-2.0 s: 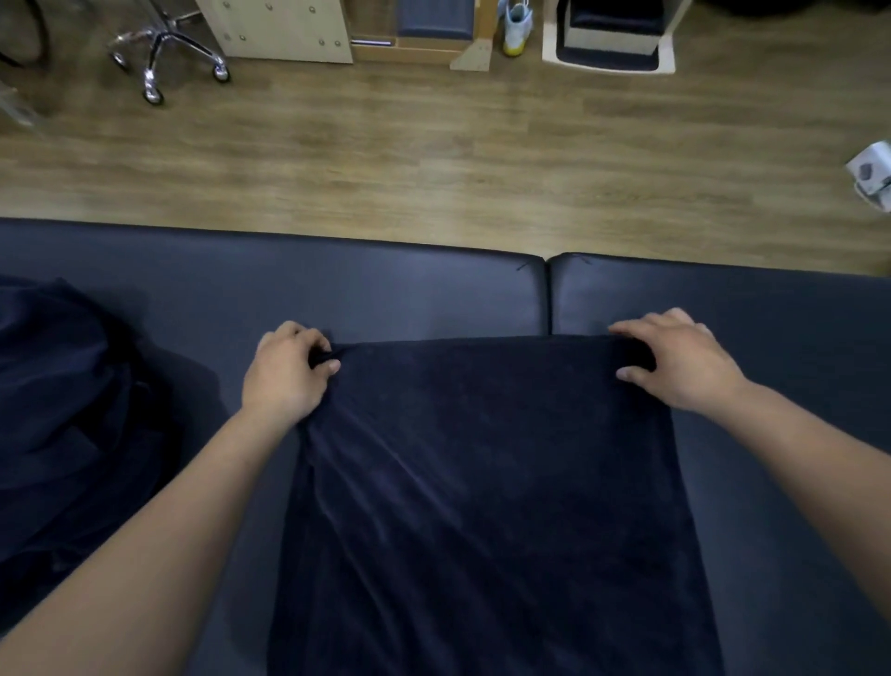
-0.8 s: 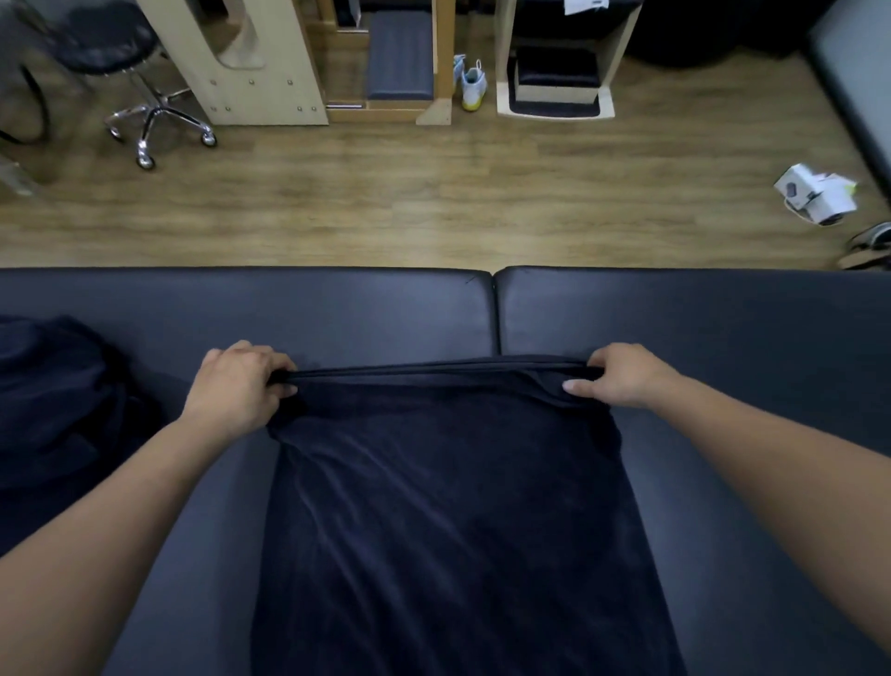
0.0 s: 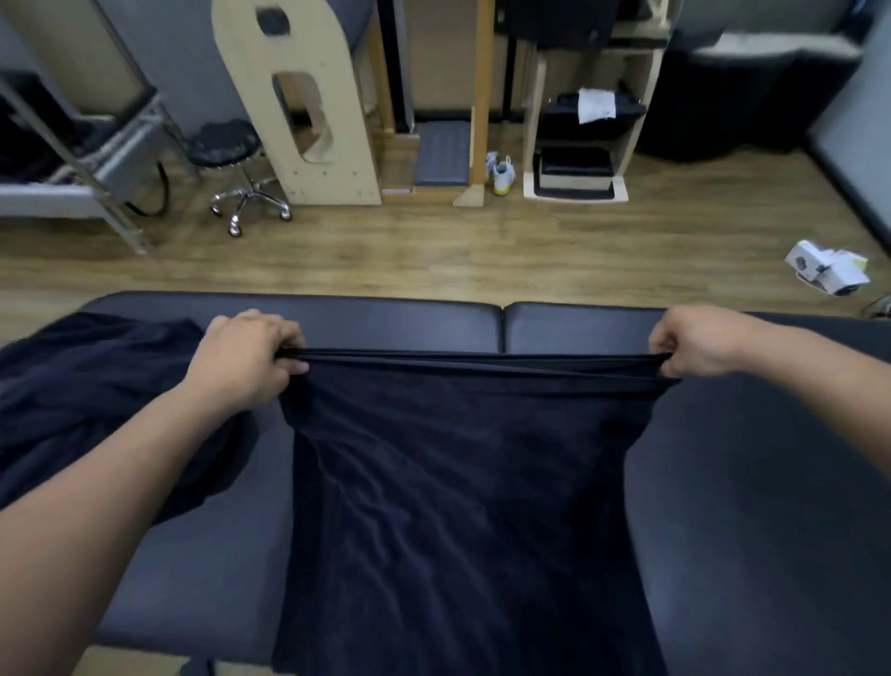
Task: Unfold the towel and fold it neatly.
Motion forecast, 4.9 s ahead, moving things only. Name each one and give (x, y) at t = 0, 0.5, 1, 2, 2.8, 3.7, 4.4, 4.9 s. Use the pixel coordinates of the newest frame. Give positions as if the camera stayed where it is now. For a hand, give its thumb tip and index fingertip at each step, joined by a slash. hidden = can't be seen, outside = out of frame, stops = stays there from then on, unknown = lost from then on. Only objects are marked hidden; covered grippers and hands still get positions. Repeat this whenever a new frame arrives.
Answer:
navy towel with white logo: (466, 516) outside hidden outside hidden outside outside (481, 480)
left hand: (303, 360)/(299, 354) outside unknown

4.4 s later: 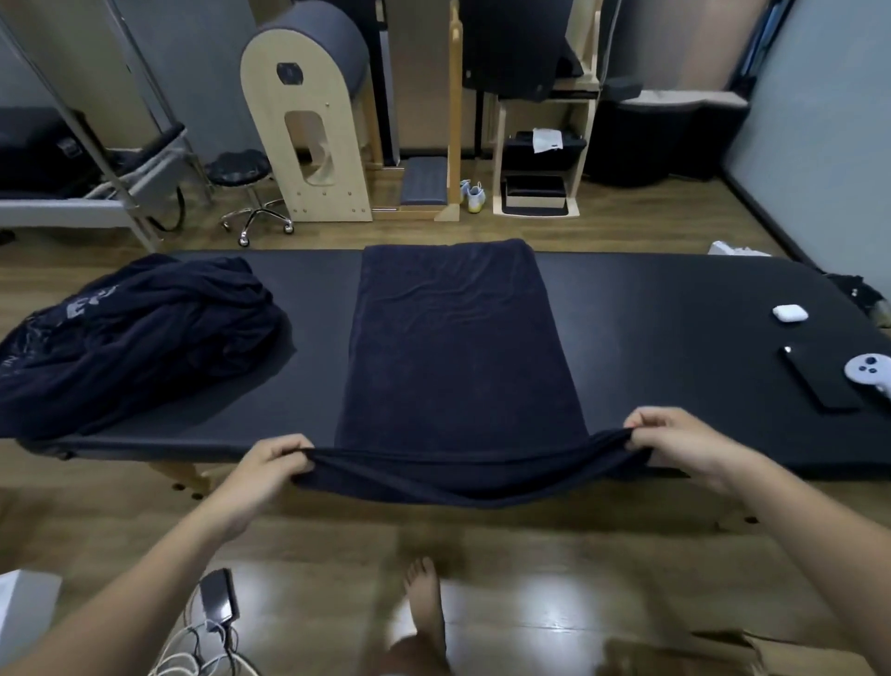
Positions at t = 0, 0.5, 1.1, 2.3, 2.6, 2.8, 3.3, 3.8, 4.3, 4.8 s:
navy towel with white logo: (462, 376) (452, 340) (456, 332) (465, 365) (471, 412) (470, 395) (464, 370) (467, 372) (474, 402) (469, 339)
left hand: (315, 463)/(308, 474) (366, 349)/(366, 359) (358, 390)/(362, 389) (354, 484)/(355, 488) (334, 546)/(326, 533) (317, 479)/(324, 474) (375, 395)/(362, 406) (364, 433)/(359, 439) (356, 435)/(332, 415) (352, 284)/(362, 319)
right hand: (634, 451)/(632, 445) (540, 344)/(549, 355) (566, 371)/(562, 379) (594, 460)/(597, 474) (623, 528)/(641, 522) (625, 459)/(622, 460) (554, 383)/(570, 384) (571, 409)/(582, 414) (605, 441)/(592, 413) (579, 285)/(572, 308)

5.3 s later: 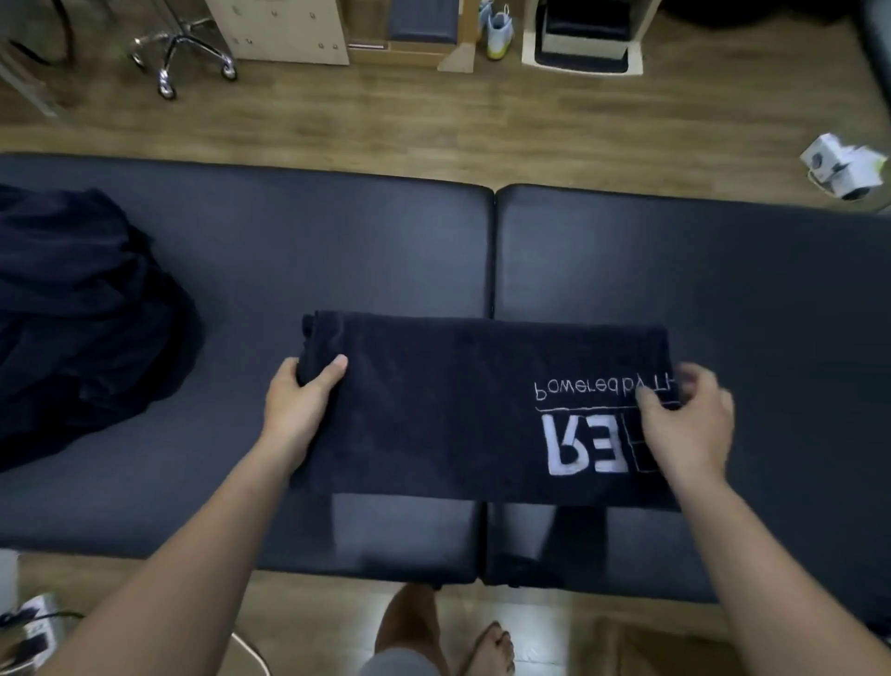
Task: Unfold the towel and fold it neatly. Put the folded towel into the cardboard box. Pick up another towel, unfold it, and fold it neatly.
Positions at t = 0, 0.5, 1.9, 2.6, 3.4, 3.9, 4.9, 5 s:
navy towel with white logo: (487, 410) (488, 414) (489, 419) outside outside outside stops
left hand: (344, 357)/(334, 366) (471, 402)/(461, 356) (380, 393)/(356, 394) outside outside outside outside outside
right hand: (637, 387)/(663, 370) (473, 386)/(480, 337) (634, 432)/(645, 441) outside outside outside outside outside

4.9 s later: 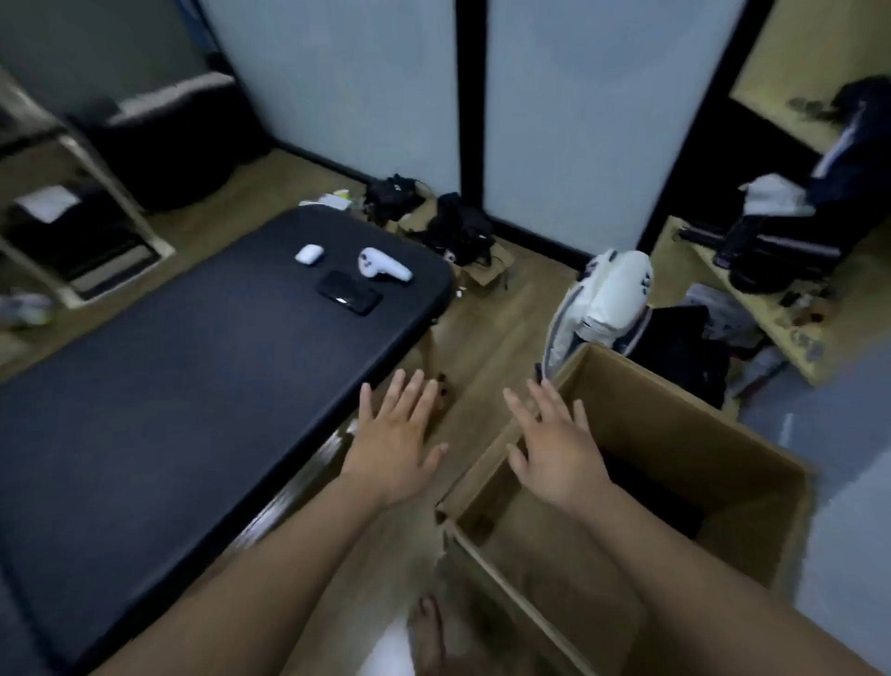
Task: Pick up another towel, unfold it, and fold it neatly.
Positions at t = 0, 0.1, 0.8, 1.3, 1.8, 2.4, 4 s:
left hand: (447, 437)/(431, 375) (348, 462)/(322, 400) unknown
right hand: (509, 437)/(508, 381) (414, 443)/(408, 384) unknown

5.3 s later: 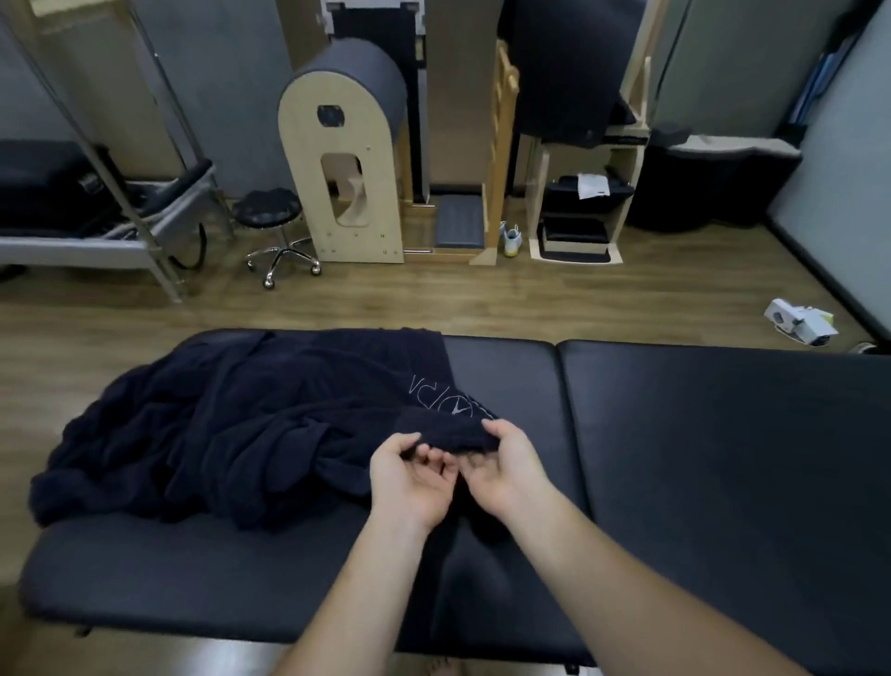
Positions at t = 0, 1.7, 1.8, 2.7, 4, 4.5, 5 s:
navy towel with white logo: (341, 418) (532, 237) (524, 236) (614, 345) (510, 461) (515, 464) (528, 467)
left hand: (427, 437)/(421, 441) outside outside (646, 46)/(666, 43) (517, 548)/(555, 532) (531, 429)/(519, 388) (651, 410)/(666, 425)
right hand: (471, 423)/(459, 422) (822, 112)/(779, 81) (854, 67)/(828, 73) (822, 63)/(785, 60) (585, 426)/(568, 430) (537, 404)/(537, 422) (556, 426)/(554, 439)

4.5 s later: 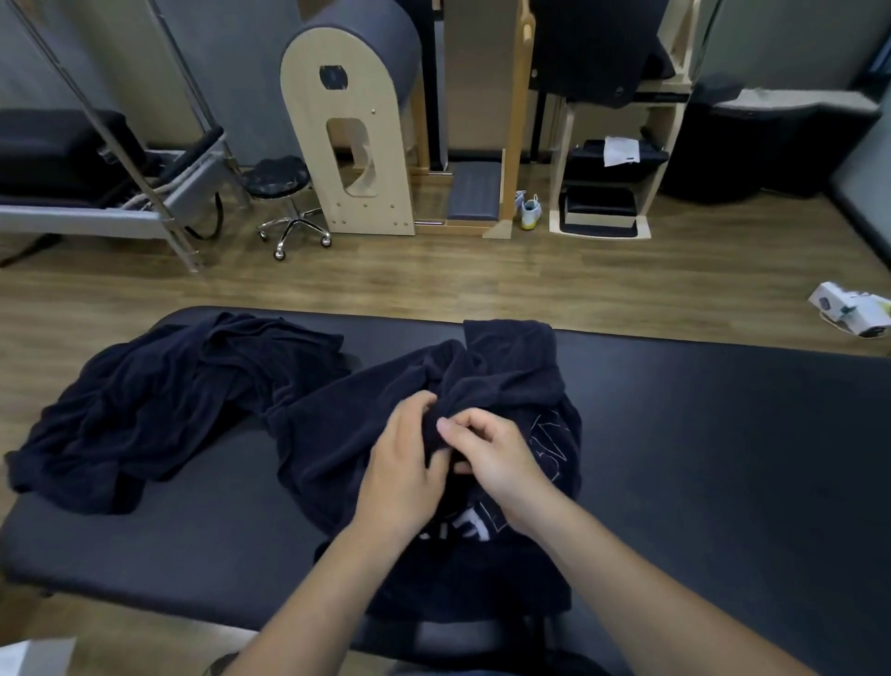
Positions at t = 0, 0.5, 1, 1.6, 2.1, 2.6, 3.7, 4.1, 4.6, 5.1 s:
navy towel with white logo: (439, 474) (443, 482) (443, 484) (436, 529) (429, 528) (458, 496) (441, 504) (441, 520) (458, 515) (449, 369)
left hand: (440, 444)/(432, 398) (493, 460)/(514, 478) (476, 440)/(444, 431) (445, 497)/(390, 525) (493, 470)/(459, 482) (416, 417)/(440, 410) (429, 368)/(436, 370) (493, 399)/(495, 383) (488, 348)/(503, 339) (284, 104)/(288, 88)
right hand: (440, 420)/(439, 439) (484, 436)/(488, 449) (462, 426)/(433, 413) (489, 398)/(484, 405) (455, 387)/(442, 395) (603, 312)/(602, 309) (553, 325)/(543, 315) (494, 366)/(490, 355) (504, 364)/(504, 344) (697, 342)/(670, 356)

